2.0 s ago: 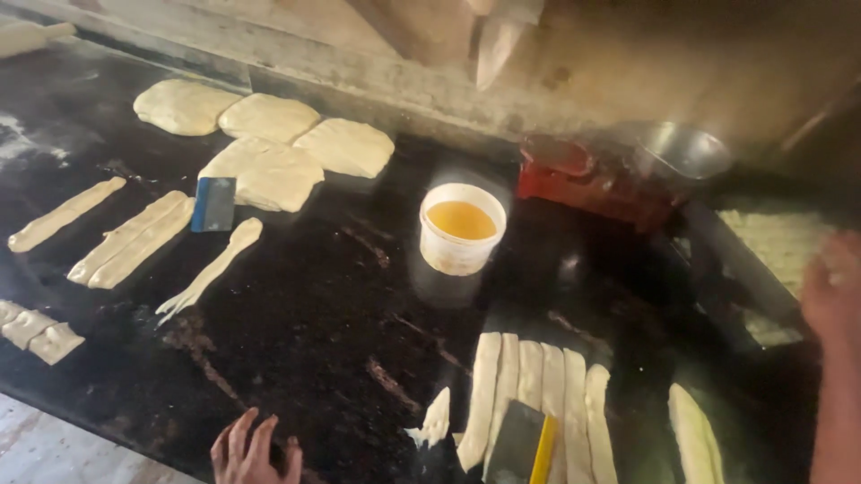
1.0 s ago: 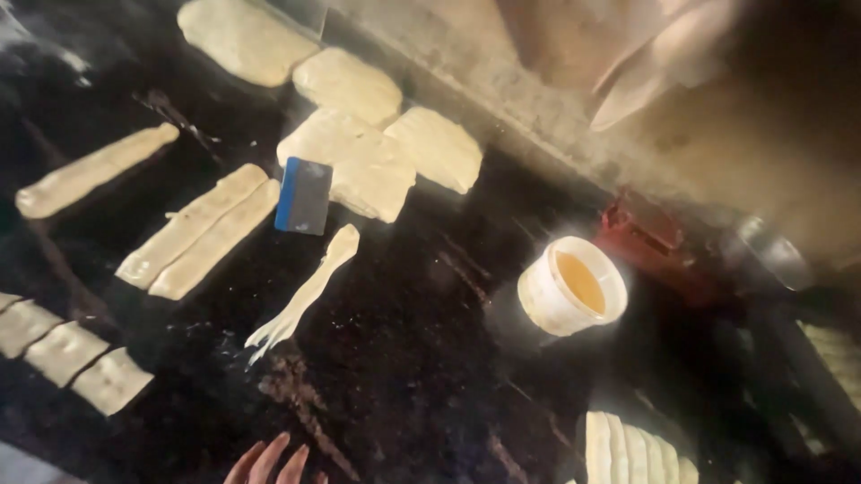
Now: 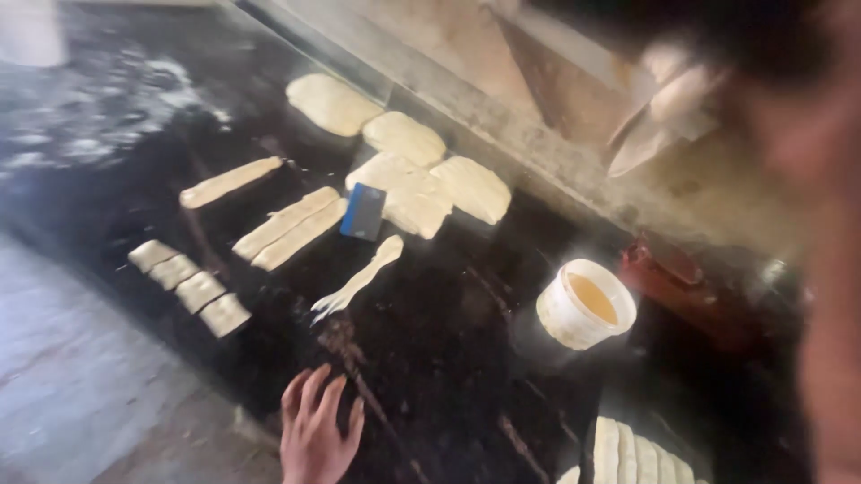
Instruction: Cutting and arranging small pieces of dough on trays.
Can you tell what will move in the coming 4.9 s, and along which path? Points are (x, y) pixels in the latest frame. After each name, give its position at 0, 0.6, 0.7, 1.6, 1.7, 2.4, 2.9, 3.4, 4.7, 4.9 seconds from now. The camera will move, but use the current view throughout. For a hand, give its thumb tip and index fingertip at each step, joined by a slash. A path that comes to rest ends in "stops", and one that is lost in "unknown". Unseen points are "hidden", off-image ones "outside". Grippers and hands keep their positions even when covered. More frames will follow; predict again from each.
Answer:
dark metal baking tray: hidden (396, 450) (443, 413) (525, 367) (516, 410) (503, 431) (503, 415) stops
left hand: (357, 402)/(340, 381) outside outside outside/(353, 473) outside/(404, 474) outside outside outside outside outside/(514, 483)
right hand: (724, 86)/(809, 40) (535, 475)/(503, 434) (516, 446)/(498, 421) (534, 479)/(567, 447) outside/(517, 470) (547, 442)/(544, 400) outside outside outside outside

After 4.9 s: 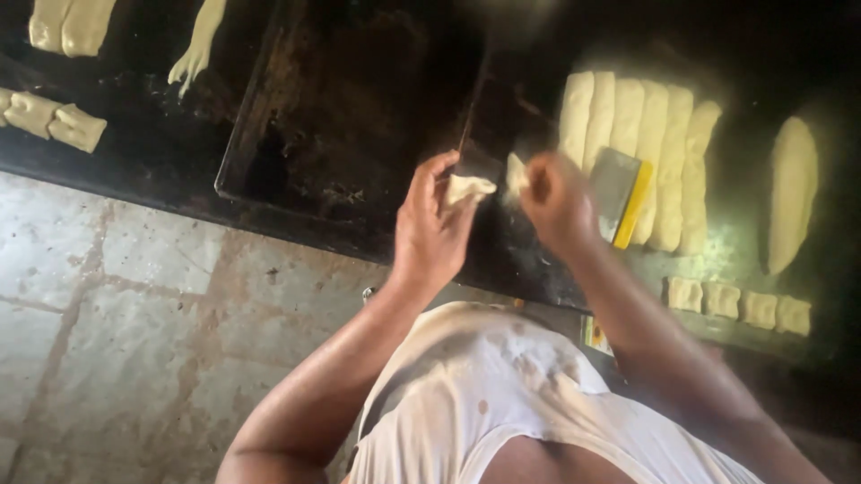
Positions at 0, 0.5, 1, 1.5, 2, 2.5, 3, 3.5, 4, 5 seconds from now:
small cut dough piece: (467, 190) (525, 188) (564, 218) (564, 221) (570, 211) (530, 210) (508, 231) (510, 208) (489, 211) (454, 192)
small cut dough piece: (685, 294) (685, 294) (685, 294) (685, 294) (685, 294) (685, 294) (685, 294) (685, 294) (685, 294) (553, 173)
left hand: (475, 192)/(459, 160) (527, 187)/(527, 178) (574, 240)/(558, 234) (559, 217)/(558, 203) (573, 235)/(573, 230) (528, 212)/(527, 201) (441, 191)/(436, 139) (443, 177)/(443, 150) (483, 219)/(490, 207) (531, 200)/(530, 194)
right hand: (522, 192)/(531, 175) (530, 280)/(531, 273) (571, 221)/(565, 207) (583, 249)/(576, 232) (578, 203)/(577, 187) (545, 231)/(553, 224) (522, 220)/(521, 227) (523, 210)/(527, 191) (640, 205)/(638, 182) (548, 208)/(551, 188)

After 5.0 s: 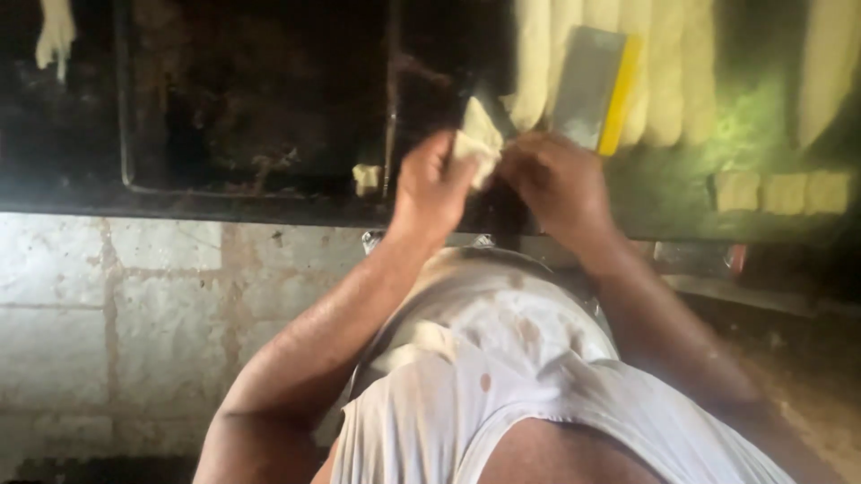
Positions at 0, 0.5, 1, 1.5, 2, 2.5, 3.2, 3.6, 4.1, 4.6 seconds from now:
small cut dough piece: (476, 152) (487, 120) (550, 157) (550, 181) (568, 188) (554, 185) (535, 171) (492, 181) (496, 188) (404, 188)
left hand: (487, 164)/(489, 156) (500, 119)/(507, 108) (564, 177)/(545, 179) (534, 157)/(529, 139) (561, 204)/(558, 193) (547, 195)/(522, 108) (540, 167)/(539, 148) (483, 172)/(430, 92) (359, 159)/(339, 123) (412, 194)/(412, 178)
right hand: (508, 171)/(510, 146) (541, 210)/(547, 223) (562, 155)/(556, 139) (569, 200)/(565, 180) (564, 141)/(574, 132) (558, 174)/(551, 156) (552, 201)/(556, 196) (514, 179)/(506, 159) (517, 186)/(519, 162) (532, 131)/(529, 129)

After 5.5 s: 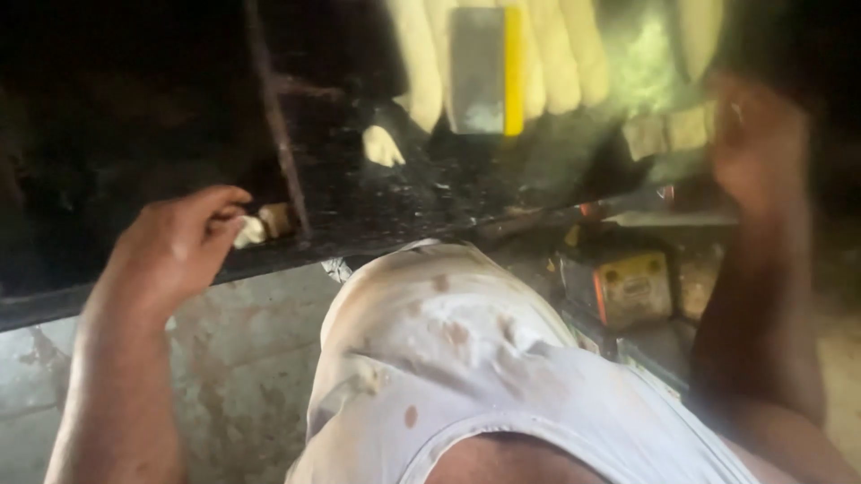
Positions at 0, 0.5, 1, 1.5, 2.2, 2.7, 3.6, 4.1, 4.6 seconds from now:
small cut dough piece: (248, 231) (170, 274) stops
small cut dough piece: (646, 137) (470, 201) (278, 135) (359, 156) (352, 198) (344, 219) (309, 213) (319, 233) (332, 224)
left hand: (243, 221)/(238, 195) (406, 219)/(395, 188) (325, 131)/(294, 101) (384, 167)/(392, 142) (370, 155)/(364, 146) (385, 196)/(367, 198) (357, 198)/(369, 165) (328, 203)/(256, 131) (149, 243)/(124, 225)
right hand: (737, 111)/(727, 99) (504, 197)/(500, 178) (339, 152)/(333, 135) (419, 130)/(421, 122) (429, 172)/(417, 164) (429, 163)/(418, 149) (399, 204)/(382, 185) (367, 194)/(357, 173) (379, 194)/(371, 176)

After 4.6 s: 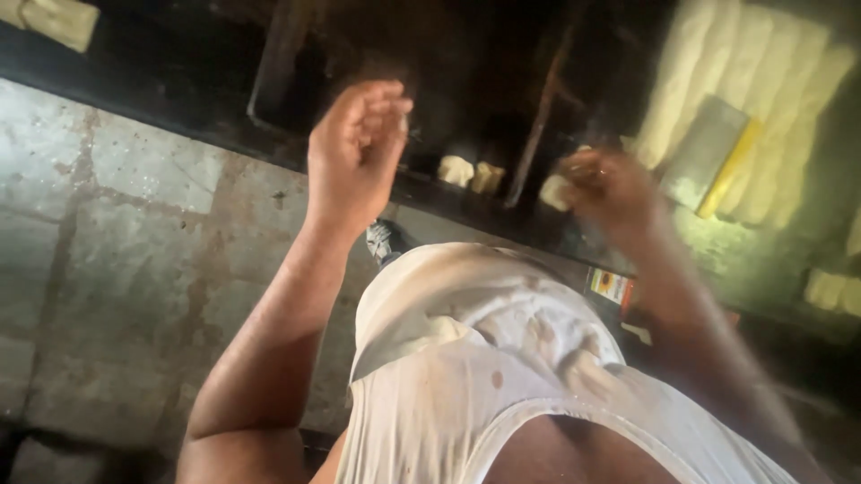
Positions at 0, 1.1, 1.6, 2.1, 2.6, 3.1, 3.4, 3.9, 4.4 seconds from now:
small cut dough piece: (557, 192) (442, 158) (384, 144) stops
small cut dough piece: (826, 290) hidden (719, 267) (597, 184) (631, 192) (597, 179) (588, 179) (578, 162) (568, 155)
left hand: (401, 117)/(396, 90) (426, 143)/(425, 145) (565, 207)/(571, 177) (549, 178)/(561, 171) (591, 206)/(576, 200) (581, 183)/(589, 169) (570, 182)/(575, 171) (569, 167)/(571, 160) (566, 159)/(570, 146)
right hand: (563, 192)/(560, 174) (736, 258)/(738, 249) (714, 271)/(735, 253) (568, 216)/(582, 186) (590, 190)/(588, 168) (575, 226)/(592, 205) (582, 228)/(591, 220) (573, 210)/(581, 200) (581, 222)/(599, 164)

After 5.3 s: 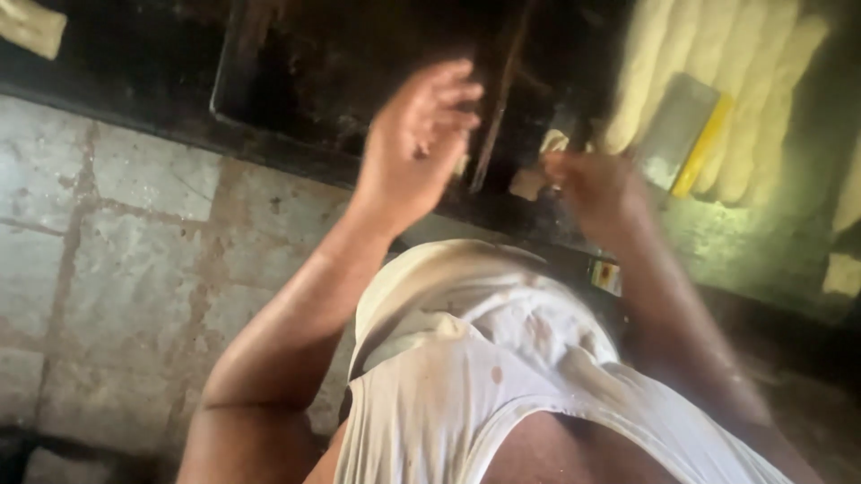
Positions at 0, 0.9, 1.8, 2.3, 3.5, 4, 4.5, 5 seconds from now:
small cut dough piece: (527, 183) (329, 141) (347, 131) stops
small cut dough piece: (844, 274) (844, 274) (844, 274) (675, 232) (588, 213) (563, 172) (539, 170) (464, 172)
left hand: (456, 130)/(461, 69) (365, 152)/(369, 137) (370, 107)/(365, 76) (609, 219)/(600, 174) (541, 194)/(528, 195) (540, 192)/(535, 142) (539, 170)/(541, 159) (462, 184)/(441, 120)
right hand: (555, 165)/(545, 164) (450, 109)/(435, 89) (829, 292)/(821, 267) (670, 244)/(685, 190) (618, 223)/(623, 207) (571, 172)/(567, 162) (541, 210)/(547, 196) (496, 168)/(489, 158)

